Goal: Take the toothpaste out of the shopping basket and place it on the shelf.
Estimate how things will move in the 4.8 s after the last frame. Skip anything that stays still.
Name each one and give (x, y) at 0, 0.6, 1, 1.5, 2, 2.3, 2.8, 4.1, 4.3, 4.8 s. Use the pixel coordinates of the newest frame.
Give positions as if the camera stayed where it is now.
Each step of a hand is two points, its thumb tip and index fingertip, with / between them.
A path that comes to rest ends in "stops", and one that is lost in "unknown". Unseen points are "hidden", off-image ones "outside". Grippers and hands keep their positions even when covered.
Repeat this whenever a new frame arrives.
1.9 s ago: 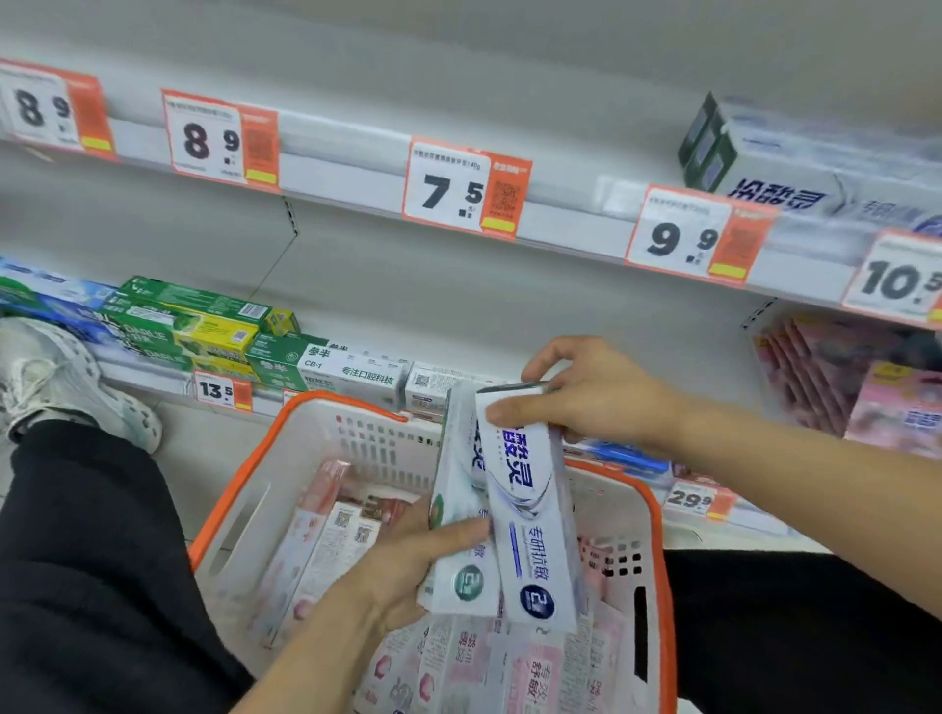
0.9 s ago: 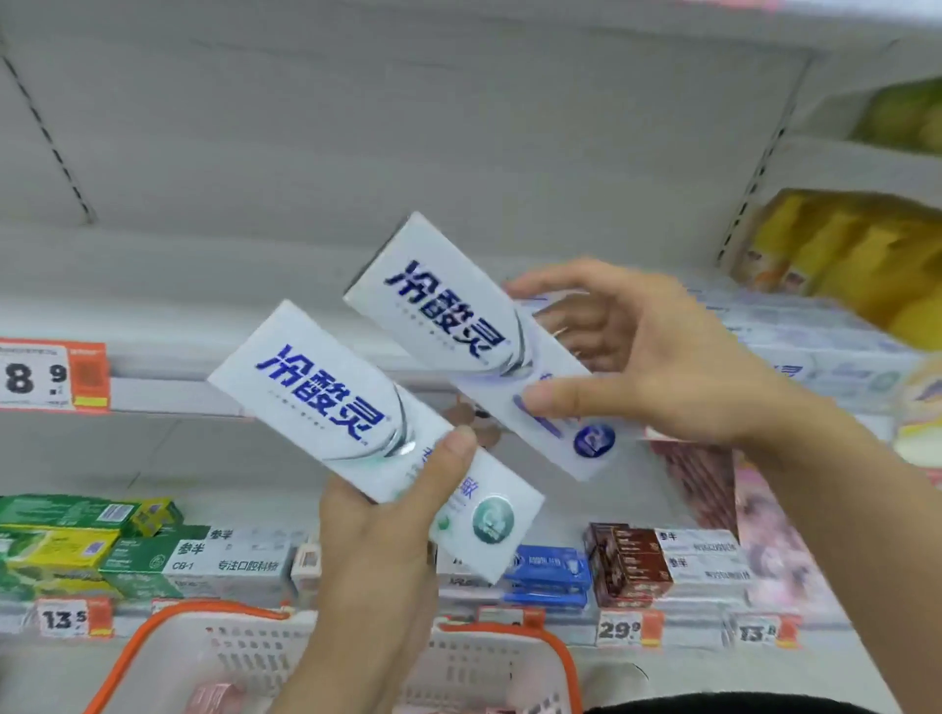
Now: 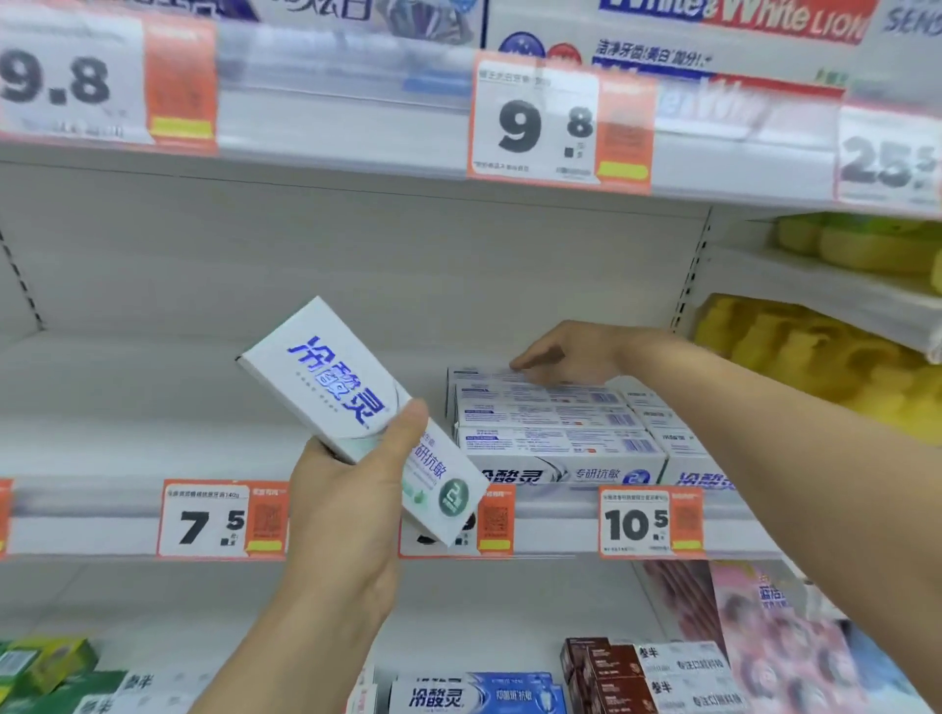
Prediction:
white toothpaste box with green badge: (365, 420) (598, 316) (676, 350) (674, 383) (685, 386) (685, 386) (685, 386) hidden hidden hidden
left hand: (423, 407)/(405, 400) (525, 349)/(480, 325) (595, 400)/(546, 376) (590, 401)/(552, 379) (590, 400)/(558, 373) (584, 399)/(566, 375) (593, 385)/(580, 381) outside outside outside
right hand: (527, 374)/(510, 363) (634, 348)/(623, 291) (714, 369)/(700, 326) (688, 393)/(678, 376) (649, 403)/(634, 378) (650, 403)/(633, 379) (657, 404)/(652, 375) outside outside outside/(173, 638)

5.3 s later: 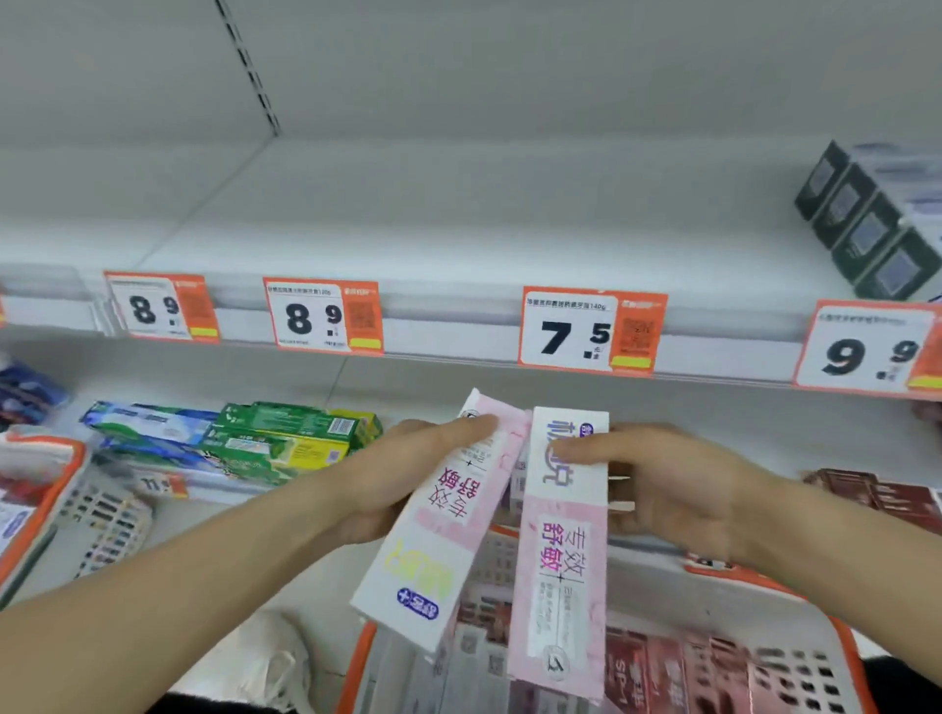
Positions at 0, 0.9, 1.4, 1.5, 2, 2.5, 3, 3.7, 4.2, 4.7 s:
pink and white toothpaste box: (562, 548) (527, 583) (549, 593) (562, 587) (525, 633) (481, 475) (257, 205) (139, 252) stops
pink and white toothpaste box: (442, 520) (426, 568) (434, 540) (433, 530) (386, 575) (295, 543) (255, 463) (126, 310) (138, 97) (170, 207)
left hand: (493, 431)/(504, 469) (508, 509)/(515, 527) (487, 512)/(486, 494) (479, 510)/(485, 478) (460, 545)/(477, 474) (344, 495)/(409, 434) (272, 395)/(296, 353) (46, 227)/(65, 232) (173, 284)/(125, 205) (207, 289)/(178, 232)
right hand: (555, 463)/(539, 458) (539, 502)/(555, 484) (533, 504)/(551, 466) (531, 496)/(539, 454) (476, 530)/(475, 486) (563, 529)/(557, 447) (309, 226)/(308, 157) (129, 302)/(158, 265) (204, 120)/(192, 70) (219, 210)/(224, 197)

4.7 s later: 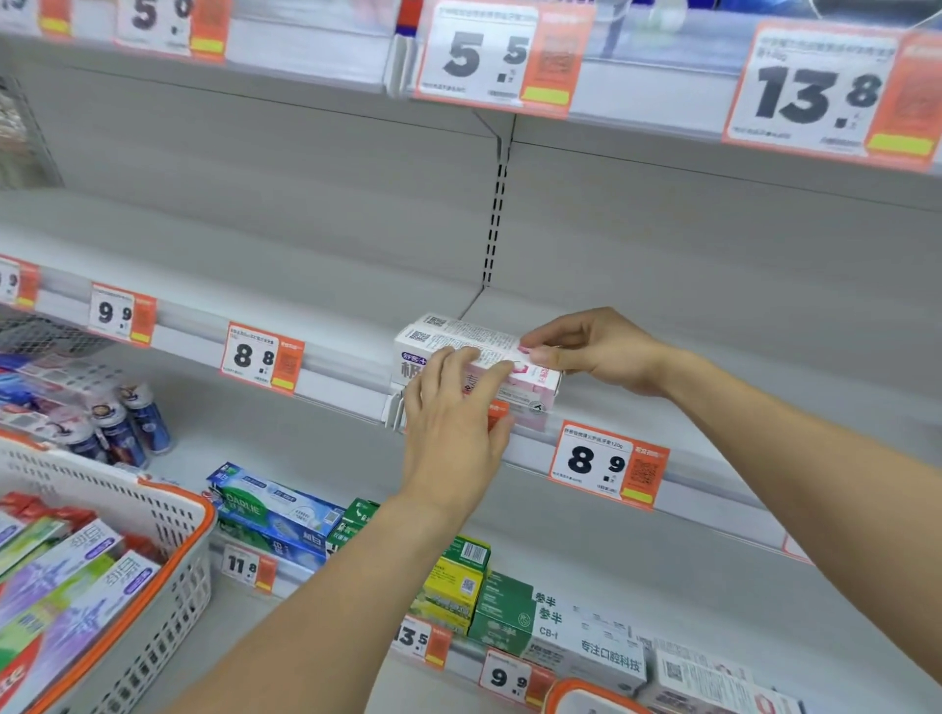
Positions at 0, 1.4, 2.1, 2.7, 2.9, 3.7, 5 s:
pink and white toothpaste box: (486, 343) hidden hidden hidden hidden hidden (509, 342)
rose and white CB-1 toothpaste box: hidden hidden hidden outside outside outside (721, 444)
rose and white CB-1 toothpaste box: hidden outside outside outside outside outside (705, 552)
left hand: (509, 415)/(506, 368) outside outside outside outside outside (731, 479)/(681, 490)
right hand: (534, 357)/(525, 345) outside outside outside outside outside (663, 409)/(650, 387)

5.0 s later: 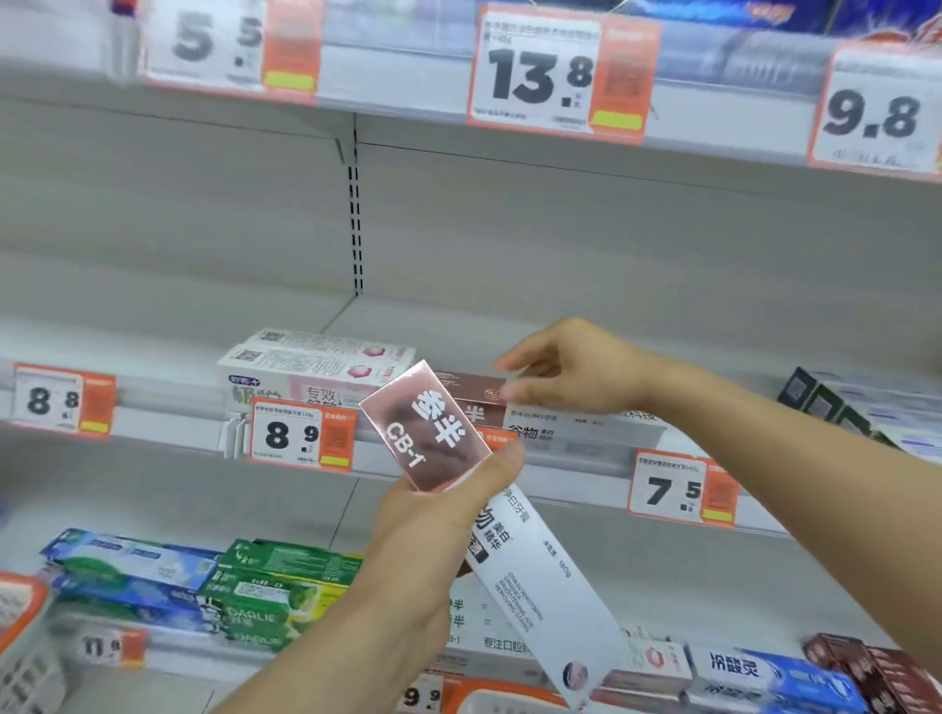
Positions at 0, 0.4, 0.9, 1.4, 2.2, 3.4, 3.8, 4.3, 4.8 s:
rose and white CB-1 toothpaste box: (493, 533) (531, 471) (567, 327) (532, 373) (518, 372) hidden hidden hidden hidden
left hand: (533, 453)/(505, 471) (545, 390)/(541, 405) (467, 409)/(416, 345) (428, 413)/(390, 351) (424, 408)/(393, 352) outside outside outside outside
right hand: (504, 393)/(496, 374) (619, 544)/(576, 440) (621, 345)/(604, 305) (579, 396)/(559, 368) (549, 441)/(528, 363) outside outside outside outside

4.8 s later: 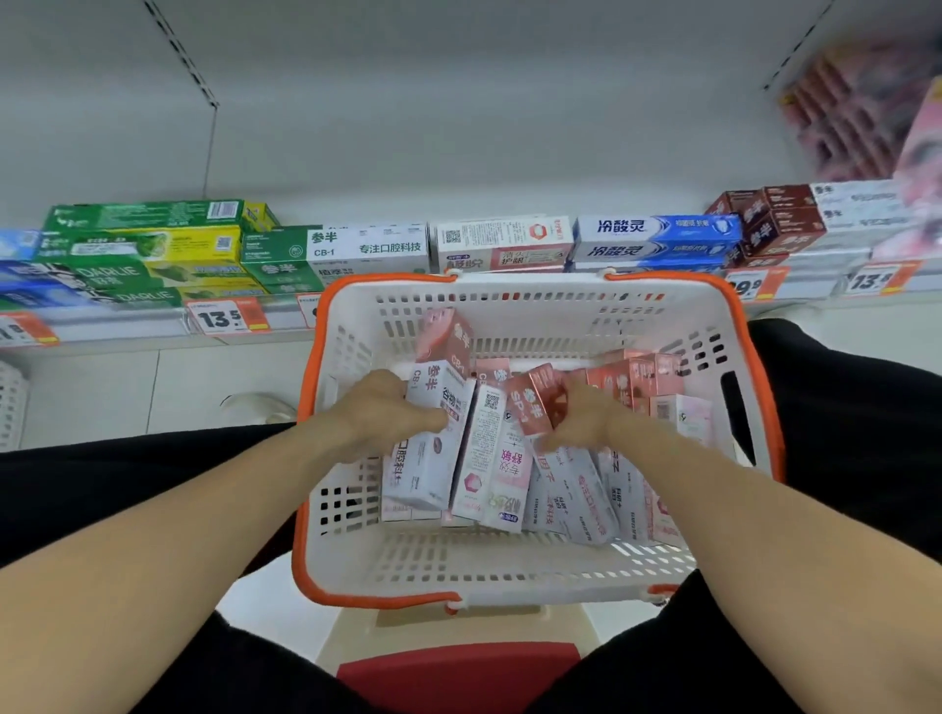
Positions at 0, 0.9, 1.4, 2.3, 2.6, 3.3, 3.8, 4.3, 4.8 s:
rose and white CB-1 toothpaste box: (434, 412) hidden hidden outside outside outside outside outside outside
red and white SP-1 toothpaste box: (562, 453) outside outside outside stops
right hand: (537, 450)/(556, 388) outside outside outside outside outside outside outside outside

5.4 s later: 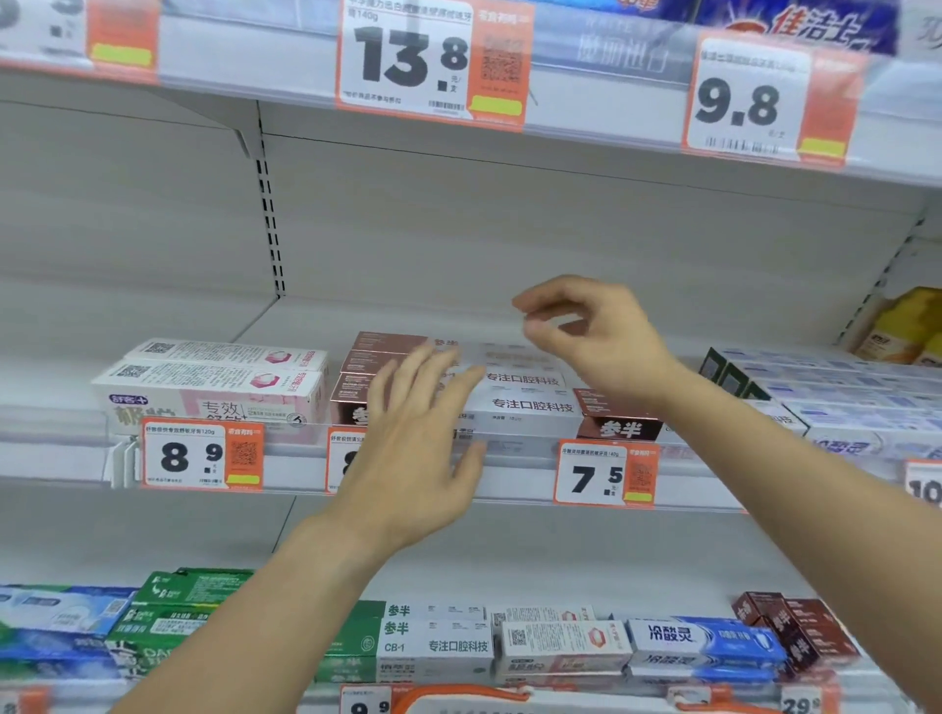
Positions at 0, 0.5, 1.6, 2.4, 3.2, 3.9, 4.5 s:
red and white SP-1 toothpaste box: hidden hidden hidden outside outside outside (596, 695)
rose and white CB-1 toothpaste box: hidden hidden outside outside outside outside (696, 710)
left hand: (478, 438)/(475, 371) outside outside outside outside outside (672, 661)/(624, 607)
right hand: (526, 328)/(516, 308) outside outside outside outside outside outside/(684, 641)

